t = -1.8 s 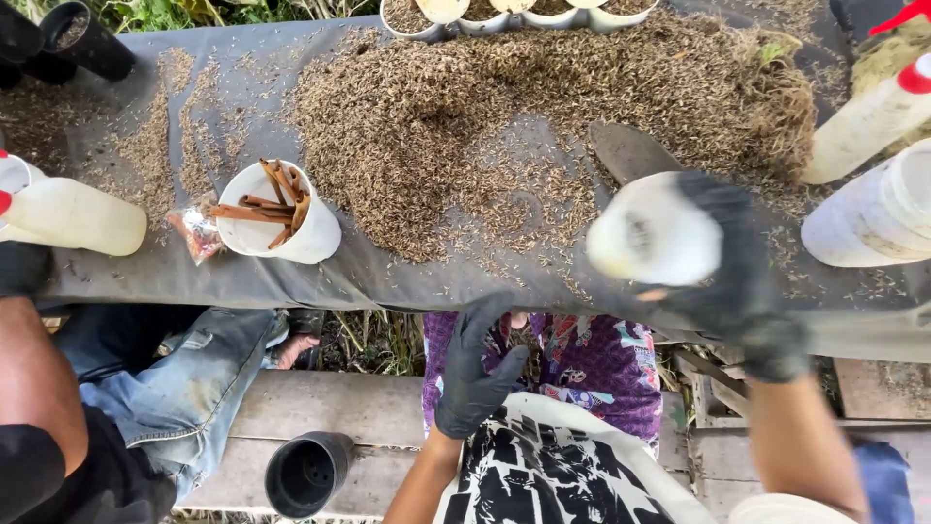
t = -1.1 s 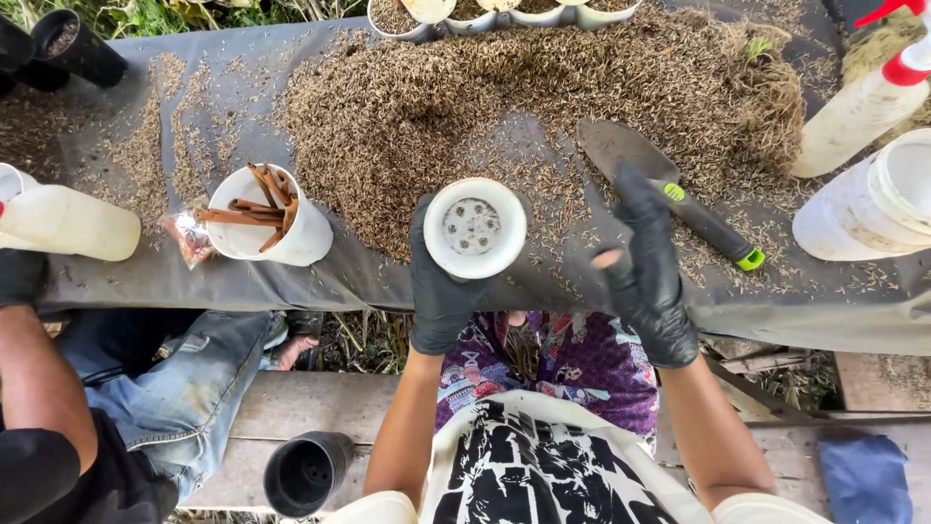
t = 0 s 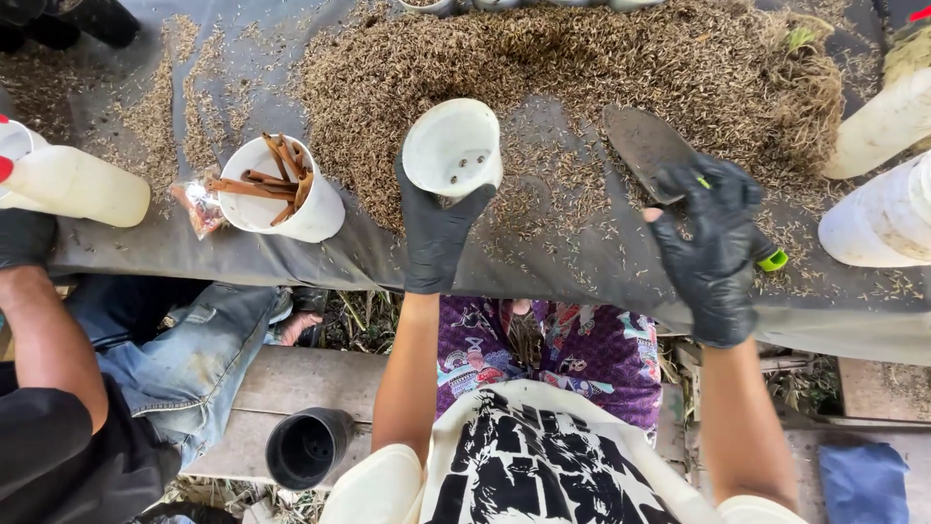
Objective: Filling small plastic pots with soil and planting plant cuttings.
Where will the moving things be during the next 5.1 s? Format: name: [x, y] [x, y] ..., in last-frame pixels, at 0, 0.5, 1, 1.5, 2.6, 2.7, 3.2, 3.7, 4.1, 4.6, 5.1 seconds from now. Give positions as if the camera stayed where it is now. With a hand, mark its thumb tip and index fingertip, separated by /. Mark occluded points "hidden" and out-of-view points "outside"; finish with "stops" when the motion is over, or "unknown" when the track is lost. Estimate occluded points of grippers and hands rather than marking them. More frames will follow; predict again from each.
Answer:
small white plastic pot: [452, 148] [394, 189] [386, 243] [400, 248] [361, 285] [365, 283] [399, 277] [425, 252] [448, 220] stops
garden trowel with green-accented handle: [689, 178] [668, 192] [556, 186] [557, 129] [503, 192] [514, 186] [493, 132] [456, 111] [455, 96] [464, 100] [472, 98]
left hand: [495, 189]/[418, 130] [443, 222]/[347, 175] [433, 265]/[346, 228] [431, 265]/[343, 236] [406, 295]/[304, 280] [411, 296]/[311, 277] [439, 301]/[344, 266] [470, 281]/[376, 221] [481, 244]/[376, 188] [482, 254]/[395, 198] [483, 255]/[397, 199]
right hand: [647, 202]/[660, 164] [708, 222]/[698, 186] [625, 200]/[589, 180] [631, 156]/[603, 137] [586, 199]/[558, 176] [591, 200]/[566, 176] [563, 170]/[558, 147] [516, 122]/[520, 143] [498, 99]/[511, 119] [506, 125]/[515, 120] [501, 129]/[513, 129]

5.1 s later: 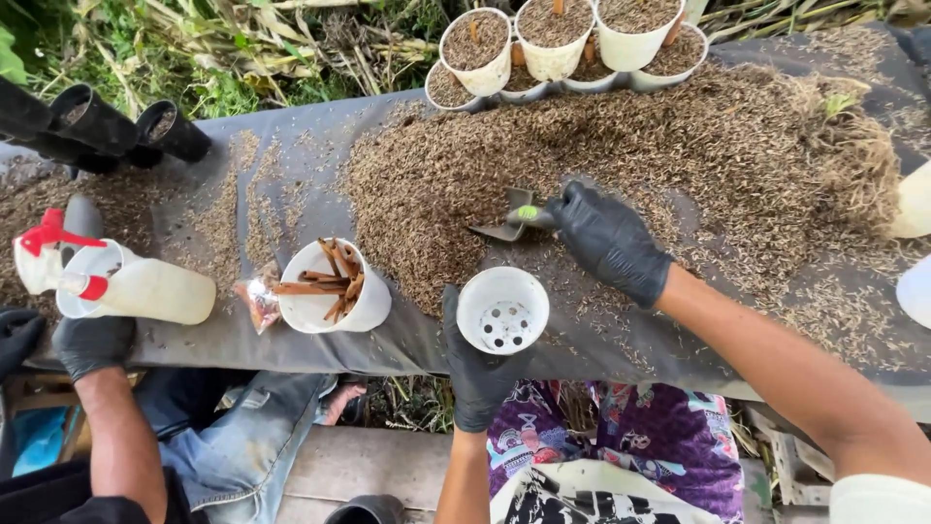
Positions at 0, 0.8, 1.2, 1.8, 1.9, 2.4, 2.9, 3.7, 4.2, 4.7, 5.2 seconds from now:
small white plastic pot: [502, 311] [491, 301] [507, 296] [511, 282] [513, 282] [512, 286] [508, 289] [506, 292] [503, 292] [485, 292] [489, 292]
garden trowel with green-accented handle: [521, 214] [579, 215] [617, 228] [623, 269] [614, 273] [593, 276] [580, 269] [547, 257] [551, 240] [664, 212] [532, 200]
left hand: [535, 340]/[447, 291] [520, 325]/[425, 285] [533, 318]/[447, 275] [529, 305]/[464, 264] [534, 311]/[471, 260] [528, 312]/[467, 267] [531, 317]/[459, 268] [532, 320]/[451, 270] [526, 320]/[447, 276] [518, 322]/[427, 282] [518, 317]/[423, 272]
right hand: [543, 219]/[554, 216] [622, 244]/[611, 209] [660, 256]/[652, 219] [676, 280]/[661, 245] [670, 281]/[649, 248] [653, 276]/[624, 245] [643, 256]/[603, 239] [577, 243]/[590, 210] [635, 147]/[648, 148] [707, 207]/[694, 190] [559, 203]/[567, 198]

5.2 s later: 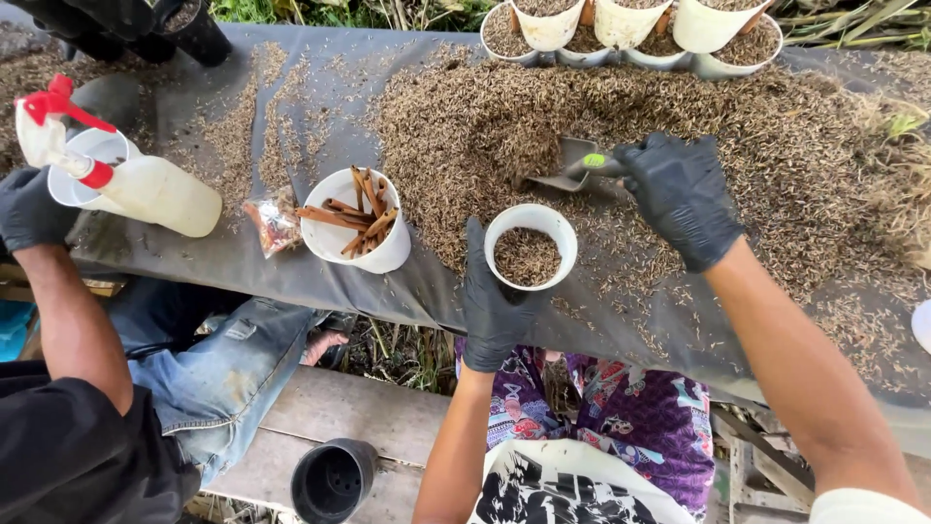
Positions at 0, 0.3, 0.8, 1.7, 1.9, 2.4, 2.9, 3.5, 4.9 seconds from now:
garden trowel with green-accented handle: [585, 163] [579, 164] [620, 168] [644, 224] [639, 221] [643, 218] [639, 216] [625, 218] [657, 188]
left hand: [554, 278]/[464, 216] [555, 275]/[469, 215] [556, 279]/[475, 220] [559, 277]/[482, 218] [561, 280]/[485, 219] [560, 280]/[488, 219] [561, 282]/[496, 221] [559, 283]/[496, 222] [552, 282]/[478, 208]
right hand: [613, 171]/[621, 168] [602, 167]/[616, 171] [665, 178]/[651, 150] [710, 230]/[688, 193] [722, 219]/[679, 189] [701, 211]/[677, 193] [700, 198]/[677, 193] [693, 190]/[658, 190] [767, 106]/[780, 135]

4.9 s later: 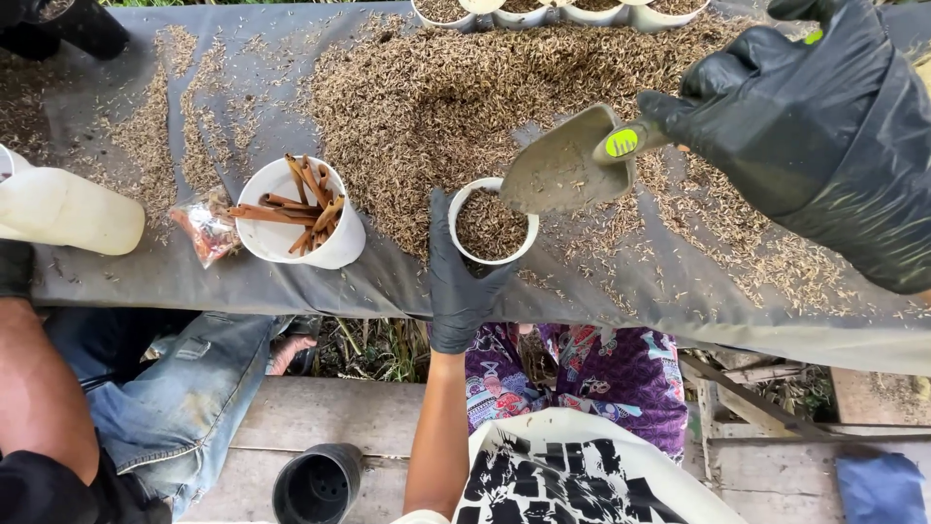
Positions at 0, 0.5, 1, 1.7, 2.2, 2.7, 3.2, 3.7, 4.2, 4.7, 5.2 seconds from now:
garden trowel with green-accented handle: [612, 146] [596, 171] [597, 173] [622, 179] [618, 179] [616, 181] [607, 184] [605, 183] [609, 185] [618, 190] [641, 163]
left hand: [517, 257]/[431, 188] [517, 256]/[439, 196] [519, 258]/[444, 198] [463, 227]/[469, 224] [460, 221]/[472, 226] [463, 213]/[466, 220] [475, 214]/[479, 209] [479, 214]/[483, 207] [473, 214]/[482, 201] [349, 333]/[352, 330] [375, 368]/[384, 352]
right hand: [715, 46]/[729, 77] [726, 92]/[729, 98] [662, 145]/[681, 143] [682, 179]/[662, 146] [698, 163]/[659, 142] [693, 160]/[656, 145] [669, 157]/[691, 147] [661, 161]/[682, 146] [654, 163]/[708, 147] [698, 169]/[658, 152] [701, 154]/[689, 123]

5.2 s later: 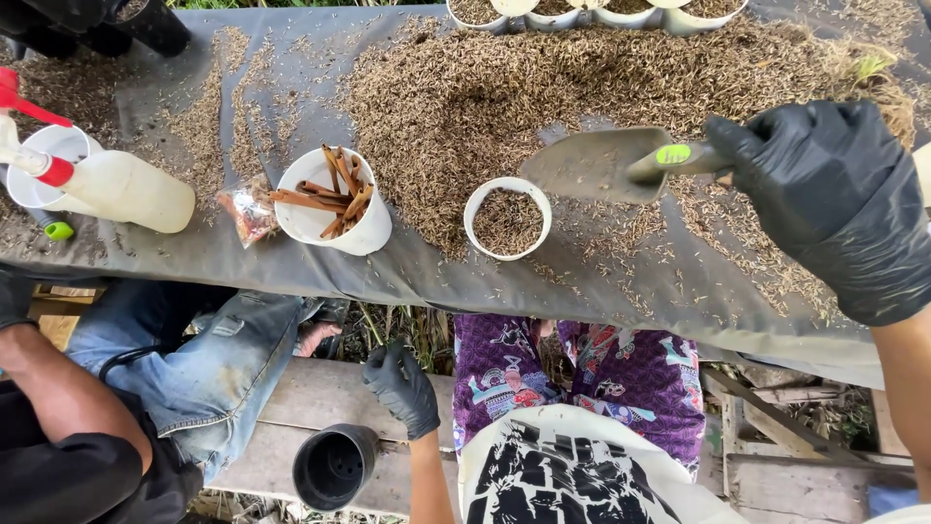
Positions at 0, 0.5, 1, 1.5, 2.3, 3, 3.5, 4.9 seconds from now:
garden trowel with green-accented handle: [660, 157] [629, 143] [561, 138] [615, 147] [642, 163] [597, 137] [553, 141] [629, 176]
left hand: [395, 351]/[404, 336] [504, 278]/[448, 233] [527, 251]/[471, 192] [518, 246]/[463, 195] [519, 245]/[469, 193] [517, 245]/[484, 199] [516, 249]/[485, 201] [523, 248]/[459, 195]
right hand: [721, 149]/[710, 117] [656, 140]/[680, 158] [603, 166]/[601, 139] [661, 162]/[655, 131] [697, 181]/[686, 143] [636, 138]/[629, 118] [592, 161]/[601, 143] [691, 189]/[672, 153]

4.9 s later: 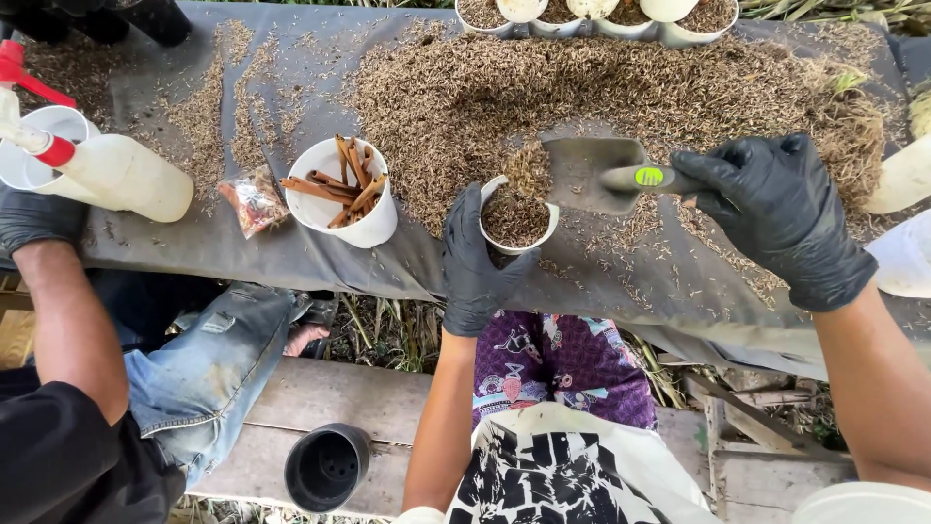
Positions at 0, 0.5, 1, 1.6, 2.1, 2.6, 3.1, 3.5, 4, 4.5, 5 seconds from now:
garden trowel with green-accented handle: [637, 176] [641, 186] [673, 177] [589, 159] [559, 162] [550, 148] [551, 150] [559, 141] [588, 131] [589, 142] [588, 150]
left hand: [535, 243]/[475, 190] [538, 246]/[480, 193] [545, 252]/[492, 199] [547, 262]/[496, 224] [548, 267]/[499, 228] [547, 263]/[500, 228] [544, 257]/[502, 225] [540, 246]/[496, 216] [537, 243]/[474, 193] [533, 242]/[483, 194] [530, 244]/[470, 195]
right hand: [695, 189]/[679, 154] [689, 187]/[683, 176] [717, 187]/[715, 163] [627, 156]/[640, 147] [601, 174]/[604, 161] [583, 176]/[590, 161] [590, 177]/[588, 156] [597, 167]/[594, 141] [626, 136]/[616, 103] [643, 141]/[619, 109] [637, 135]/[622, 112]

